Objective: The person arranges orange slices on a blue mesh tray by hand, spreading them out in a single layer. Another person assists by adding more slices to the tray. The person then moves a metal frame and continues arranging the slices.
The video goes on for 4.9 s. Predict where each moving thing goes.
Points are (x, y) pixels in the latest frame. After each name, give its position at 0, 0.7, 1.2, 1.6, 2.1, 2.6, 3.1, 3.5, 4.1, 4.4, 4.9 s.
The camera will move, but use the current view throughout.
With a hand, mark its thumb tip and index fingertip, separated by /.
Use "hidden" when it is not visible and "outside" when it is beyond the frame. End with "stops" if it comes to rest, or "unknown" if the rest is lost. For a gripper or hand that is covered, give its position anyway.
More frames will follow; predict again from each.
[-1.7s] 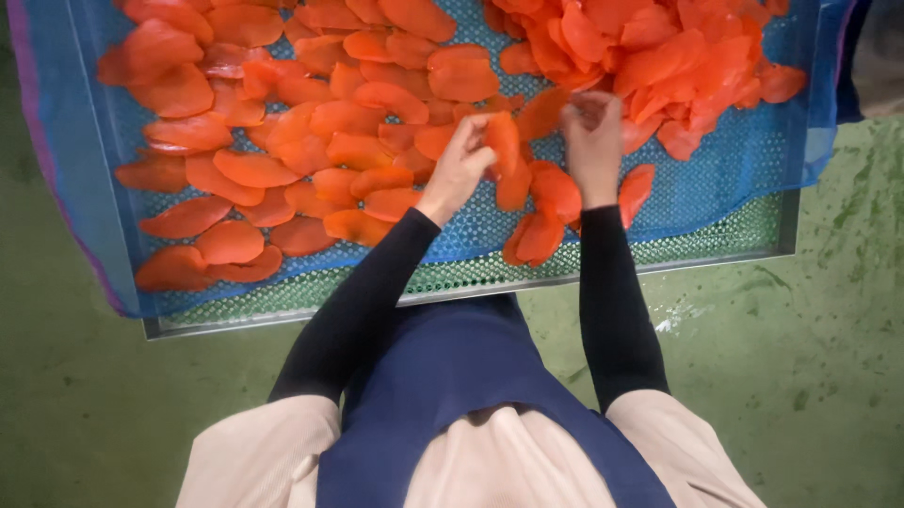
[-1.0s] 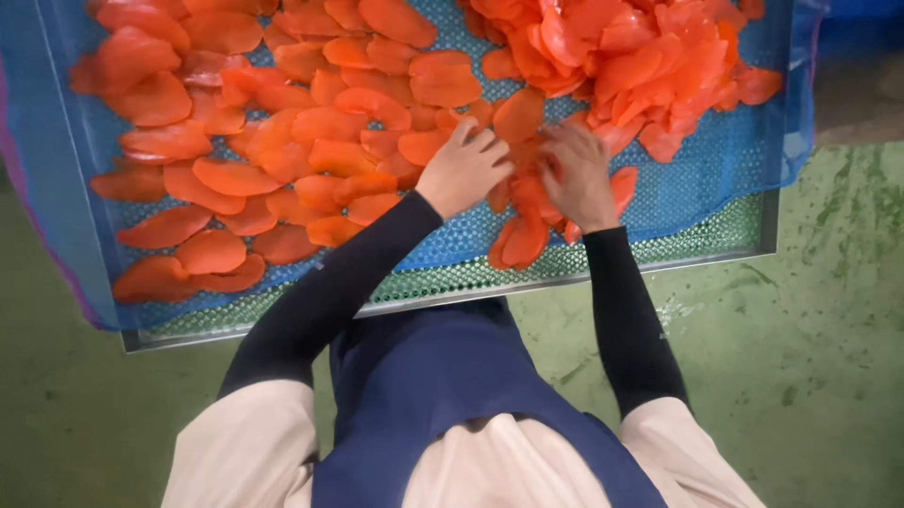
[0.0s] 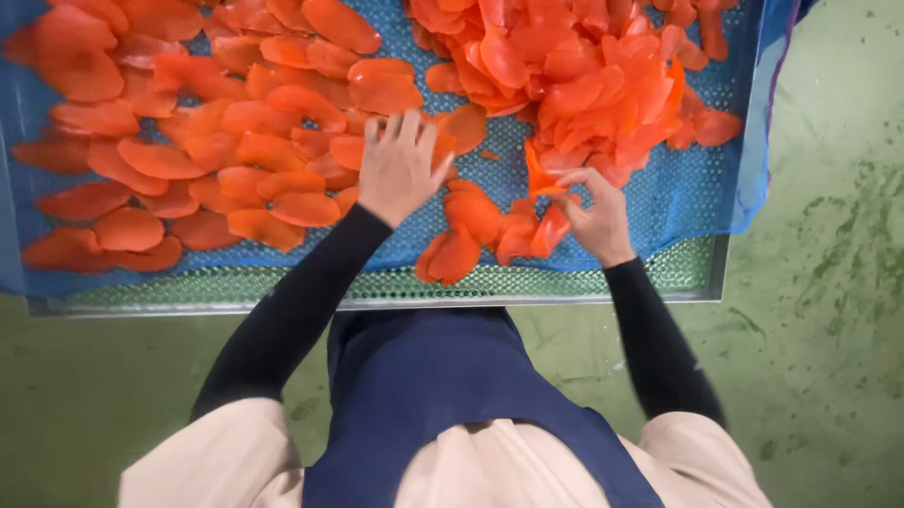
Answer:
long oval orange slice: hidden (607, 134) (466, 153) (472, 130) (472, 130) (472, 130) (472, 130) (492, 143) (482, 171) stops
broad orange slice: hidden hidden (424, 206) (355, 224) (351, 232) stops
left hand: (450, 160)/(427, 135) (493, 222)/(491, 181) (432, 208)/(438, 174) (379, 246)/(372, 209) (445, 271)/(428, 248) (363, 262)/(347, 260) (359, 247)/(326, 250) (433, 244)/(436, 228) (473, 140)/(468, 108) (469, 239)/(446, 238) (456, 253)/(457, 249)
right hand: (551, 194)/(558, 184) (608, 139)/(625, 134) (558, 202)/(553, 192) (519, 171)/(530, 159) (459, 255)/(446, 249) (461, 217)/(454, 198) (467, 134)/(493, 102) (515, 154)/(515, 130) (480, 234)/(480, 208) (473, 240)/(478, 197) (485, 225)/(480, 206)

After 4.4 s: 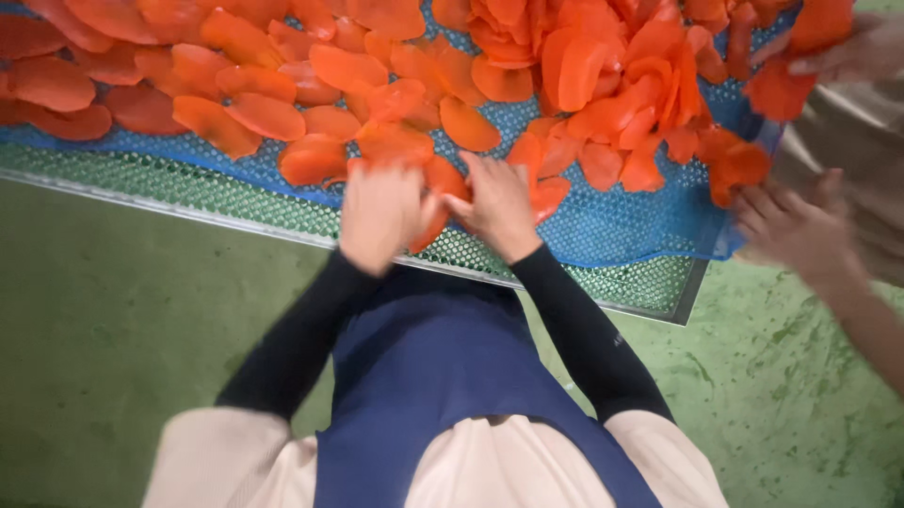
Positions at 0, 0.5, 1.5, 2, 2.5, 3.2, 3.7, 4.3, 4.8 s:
oval orange slice: hidden hidden hidden hidden hidden hidden (553, 198) (543, 208) (568, 211)
left hand: (439, 193)/(415, 186) (422, 206)/(423, 200) (470, 126)/(481, 116) (512, 201)/(524, 176) (507, 194)/(497, 188) (499, 215)/(500, 212) (519, 228)/(513, 197) (517, 197)/(500, 186) (493, 210)/(506, 179)
right hand: (444, 199)/(459, 154) (460, 183)/(459, 160) (530, 192)/(509, 163) (558, 229)/(580, 211) (562, 243)/(565, 220) (607, 223)/(609, 217) (542, 218)/(568, 167) (541, 214)/(560, 205) (571, 214)/(595, 200)

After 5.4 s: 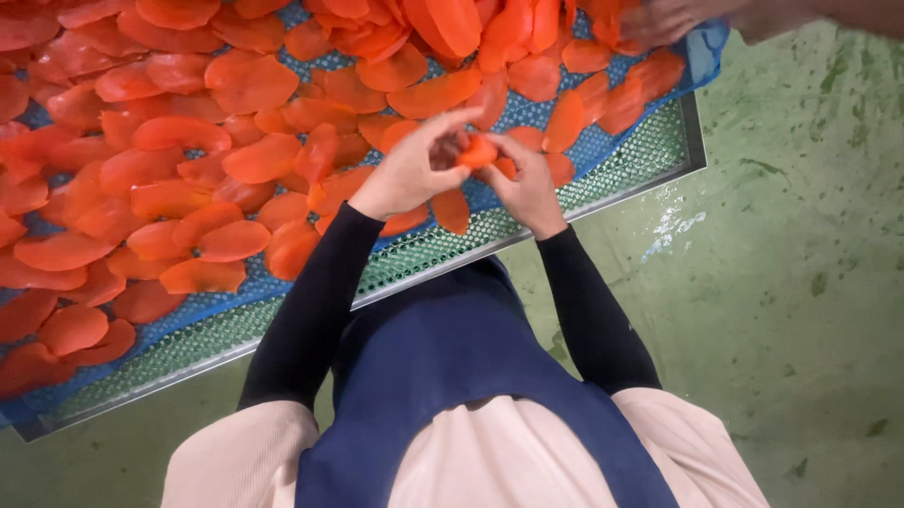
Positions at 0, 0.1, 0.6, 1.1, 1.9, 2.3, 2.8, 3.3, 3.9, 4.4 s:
round orange slice: (477, 152) (468, 162) (414, 150) stops
left hand: (474, 175)/(482, 114) (461, 184)/(482, 134) (457, 207)/(464, 176) (453, 218)/(439, 174) (467, 149)/(451, 134) (488, 100)/(483, 68) (530, 59)/(503, 33) (556, 104)/(534, 68) (636, 145)/(618, 99) (626, 63)/(628, 44)
right hand: (473, 165)/(474, 133) (472, 169)/(472, 144) (500, 181)/(500, 162) (507, 179)/(521, 161) (556, 94)/(541, 74) (548, 99)/(571, 58) (568, 111)/(567, 85) outside (715, 32)/(706, 21) (687, 107)/(679, 101)

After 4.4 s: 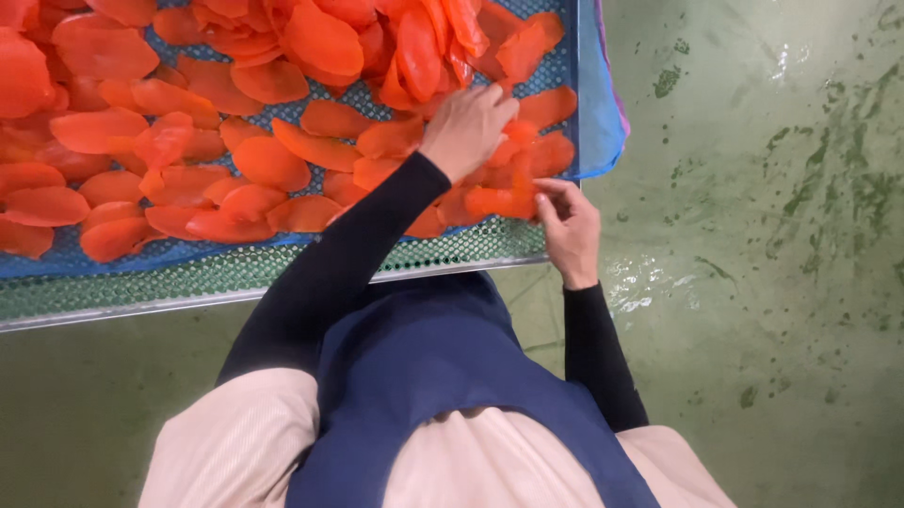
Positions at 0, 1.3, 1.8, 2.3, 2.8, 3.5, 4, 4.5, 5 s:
bunch of orange slices: (431, 45) (431, 45) (431, 45) (428, 33) outside outside outside hidden hidden
left hand: (504, 135)/(502, 117) (453, 152)/(454, 136) (410, 121)/(400, 109) (433, 118)/(378, 57) outside (343, 109)/(324, 102) (244, 198)/(243, 198) (208, 72)/(199, 28) outside
right hand: (541, 194)/(536, 185) (503, 137)/(509, 105) (468, 161)/(463, 146) (450, 54)/outside outside (375, 111)/(363, 83) (297, 161)/(298, 157) (257, 94)/(253, 75) outside

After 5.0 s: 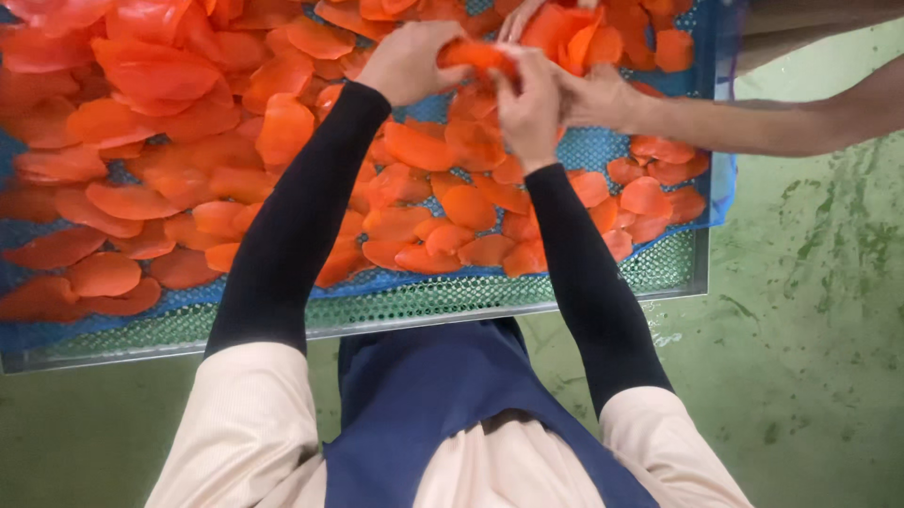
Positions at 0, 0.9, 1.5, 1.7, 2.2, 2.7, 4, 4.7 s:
small stack of orange slices: (476, 58) (353, 197) (311, 146) (326, 162) (270, 149) (339, 160) (369, 157) hidden
left hand: (465, 68)/(461, 48) (358, 218)/(348, 178) (332, 136)/(304, 124) (365, 167)/(329, 136) (283, 141)/(278, 124) (356, 169)/(347, 140) (364, 159)/(366, 144) (448, 220)/(457, 185)
right hand: (494, 64)/(496, 47) (455, 87)/(440, 75) (420, 105)/(414, 102) (428, 107)/(427, 100) (417, 95)/(421, 90) (432, 40)/(446, 27) (377, 163)/(373, 132) (559, 154)/(564, 145)

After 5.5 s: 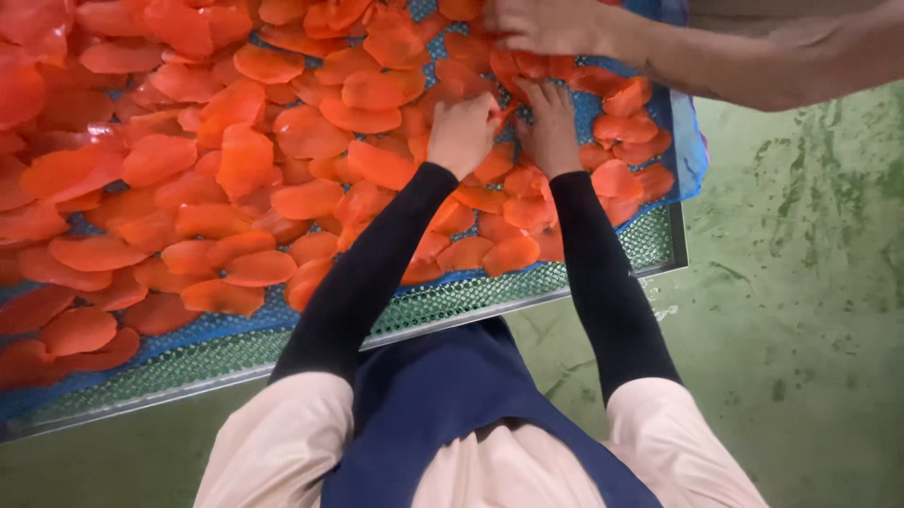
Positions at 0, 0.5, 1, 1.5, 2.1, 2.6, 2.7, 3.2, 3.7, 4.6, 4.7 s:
small round orange slice: hidden hidden hidden hidden hidden hidden (504, 10) (577, 129) (648, 96) hidden hidden
left hand: (493, 118)/(491, 118) (467, 91)/(454, 59) (457, 119)/(460, 97) (492, 61)/(482, 22) (493, 41)/(519, 19) (512, 33)/(503, 7) (504, 19)/(503, 19) (567, 139)/(569, 118) (529, 76)/(523, 50) (216, 192)/(198, 178) (199, 163)/(175, 142)
right hand: (520, 119)/(519, 77) (556, 128)/(550, 116) (515, 98)/(513, 94) (510, 98)/(516, 78) (584, 108)/(574, 85) (576, 50)/(579, 34) (608, 38)/(602, 34) (567, 148)/(576, 125) (650, 103)/(654, 95) (268, 163)/(248, 134) (243, 165)/(235, 117)

